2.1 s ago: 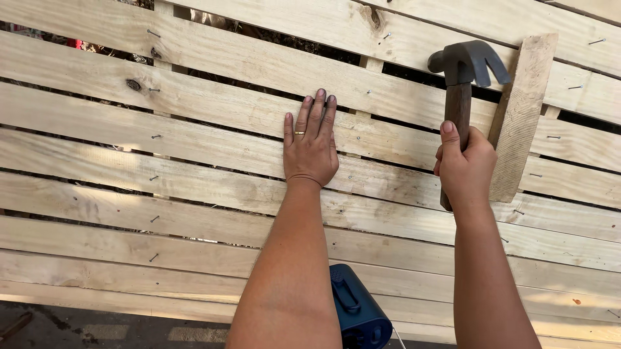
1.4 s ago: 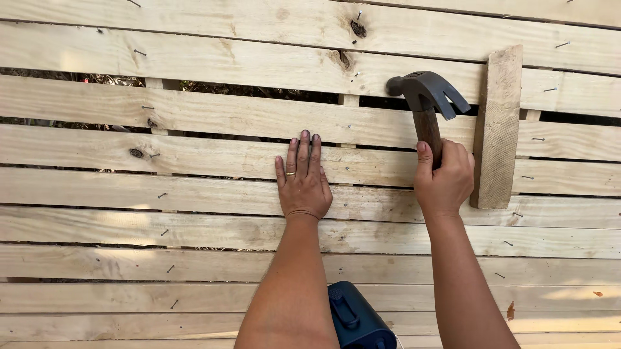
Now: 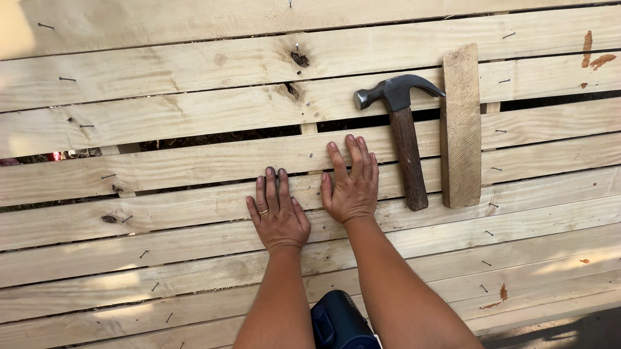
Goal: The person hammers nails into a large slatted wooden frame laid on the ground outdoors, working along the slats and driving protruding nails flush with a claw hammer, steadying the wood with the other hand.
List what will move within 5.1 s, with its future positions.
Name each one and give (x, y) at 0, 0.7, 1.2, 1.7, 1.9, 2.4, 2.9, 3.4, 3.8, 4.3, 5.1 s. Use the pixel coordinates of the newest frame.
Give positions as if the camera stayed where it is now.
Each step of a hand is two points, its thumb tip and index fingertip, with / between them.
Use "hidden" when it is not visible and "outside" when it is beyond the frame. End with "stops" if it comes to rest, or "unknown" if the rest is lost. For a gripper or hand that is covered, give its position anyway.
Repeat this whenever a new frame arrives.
claw hammer with wooden handle: (401, 118) (401, 118) (401, 118) (401, 118) (401, 118) (401, 118) (403, 124) (407, 124) (407, 125) (408, 124) (360, 190)
short rough wood block: (462, 126) (462, 126) (462, 126) (462, 126) (462, 126) (484, 215) (478, 231) stops
left hand: (292, 201)/(280, 171) (293, 201)/(281, 171) (307, 192)/(292, 162) (305, 171)/(271, 145) (304, 172)/(271, 147) (304, 172)/(271, 146) (308, 173)/(277, 148) (293, 166)/(277, 135) (296, 163)/(280, 133) stops
right hand: (325, 172)/(330, 141) (326, 171)/(330, 138) (324, 169)/(329, 136) (331, 171)/(337, 143) (430, 157)/(460, 141) (452, 227)/(501, 226) (385, 138)/(425, 126) (394, 139)/(425, 132) (392, 139)/(424, 133) (394, 146)/(423, 126) (347, 207)/(366, 203)

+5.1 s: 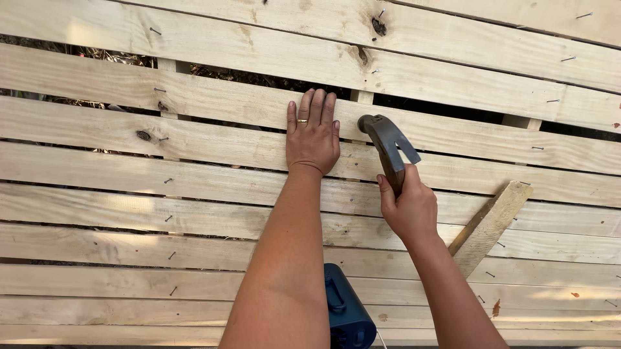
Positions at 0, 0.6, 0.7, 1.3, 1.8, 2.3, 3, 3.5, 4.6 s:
claw hammer with wooden handle: (392, 163) (446, 138) (431, 182) (402, 143) (501, 52) (507, 51) stops
left hand: (337, 121)/(331, 91) (329, 124)/(333, 88) (327, 125)/(330, 86) (326, 124)/(327, 85) (326, 125)/(327, 86) (336, 92)/(330, 48) (351, 74)/(342, 31) (349, 69)/(343, 23) (349, 71)/(340, 32)
right hand: (379, 173)/(399, 173) (415, 162)/(425, 161) (400, 173)/(413, 163) (389, 159)/(404, 168) (465, 68)/(492, 37) (380, 83)/(413, 37) (382, 75)/(415, 34) (383, 73)/(406, 20) (388, 67)/(403, 20)

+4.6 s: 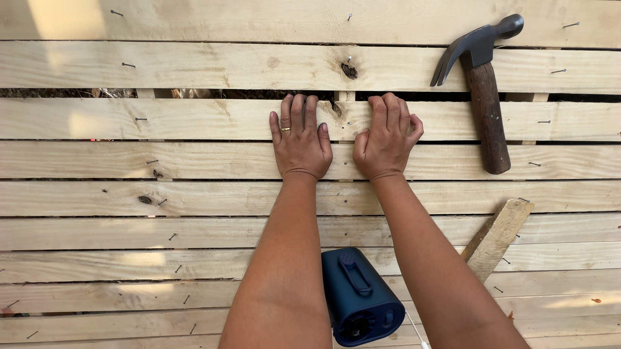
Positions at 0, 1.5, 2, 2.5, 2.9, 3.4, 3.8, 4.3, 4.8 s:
claw hammer with wooden handle: (482, 80) (390, 149) (409, 141) (381, 158) (470, 52) (483, 30) stops
left hand: (326, 120)/(312, 85) (324, 124)/(313, 93) (323, 125)/(313, 93) (320, 125)/(309, 87) (318, 126)/(308, 86) (319, 126)/(307, 84) (324, 69)/(316, 25) (326, 75)/(313, 39) (335, 75)/(316, 31)
right hand: (359, 121)/(366, 76) (381, 171)/(391, 181) (394, 170)/(397, 181) (374, 174)/(389, 176) (453, 77)/(483, 68) (351, 82)/(385, 26) (359, 78)/(386, 27) (356, 80)/(380, 22) (358, 71)/(371, 21)

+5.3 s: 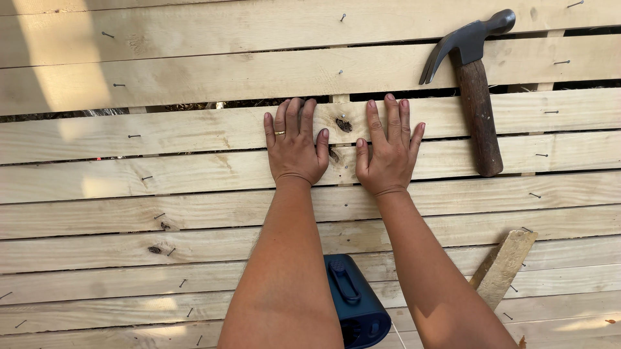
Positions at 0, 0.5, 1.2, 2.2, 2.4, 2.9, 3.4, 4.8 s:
claw hammer with wooden handle: (474, 79) (474, 79) (474, 79) (471, 80) (472, 77) (398, 173) (391, 158) (456, 67)
right hand: (355, 128)/(365, 82) (356, 128)/(365, 83) (357, 126)/(363, 83) (444, 117)/(495, 97) (460, 106)/(488, 106) (381, 199)/(386, 190) (377, 187)/(381, 189) (443, 96)/(469, 97)

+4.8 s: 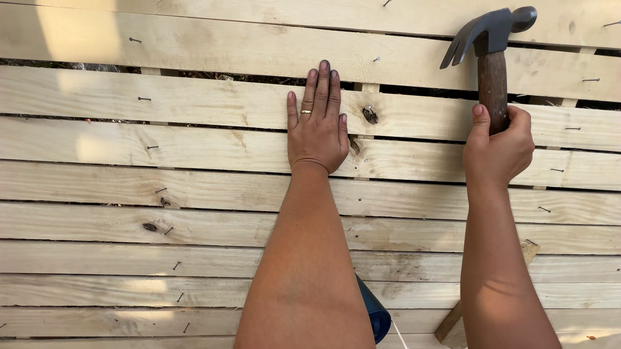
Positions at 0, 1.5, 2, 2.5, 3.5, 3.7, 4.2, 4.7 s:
left hand: (339, 116)/(334, 71) (340, 120)/(331, 74) (339, 121)/(330, 77) (339, 122)/(329, 80) (335, 133)/(325, 95) (336, 128)/(333, 91) (339, 106)/(332, 67) (346, 92)/(337, 40)
right hand: (477, 99)/(501, 103) (372, 119)/(389, 84) (381, 118)/(393, 79) (379, 120)/(392, 84) (375, 123)/(387, 90) (376, 130)/(388, 94) (377, 127)/(390, 92) (383, 106)/(399, 63)

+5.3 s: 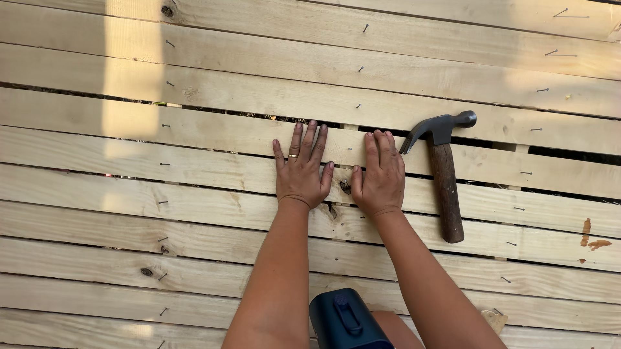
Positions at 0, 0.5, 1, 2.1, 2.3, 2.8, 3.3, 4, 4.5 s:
claw hammer with wooden handle: (441, 159) (441, 159) (424, 169) (390, 189) (389, 163) (458, 88) (460, 82) stops
left hand: (330, 163)/(323, 126) (330, 160)/(326, 126) (326, 157)/(322, 125) (324, 155)/(320, 122) (325, 157)/(321, 124) (324, 156)/(319, 122) (324, 160)/(319, 126) (337, 128)/(327, 93) (335, 130)/(324, 98)
right hand: (359, 167)/(371, 133) (381, 175)/(392, 151) (426, 195)/(415, 201) (383, 203)/(389, 192) (386, 187)/(391, 202) (448, 114)/(471, 122) (374, 131)/(389, 97) (376, 130)/(392, 95) (377, 131)/(392, 100)

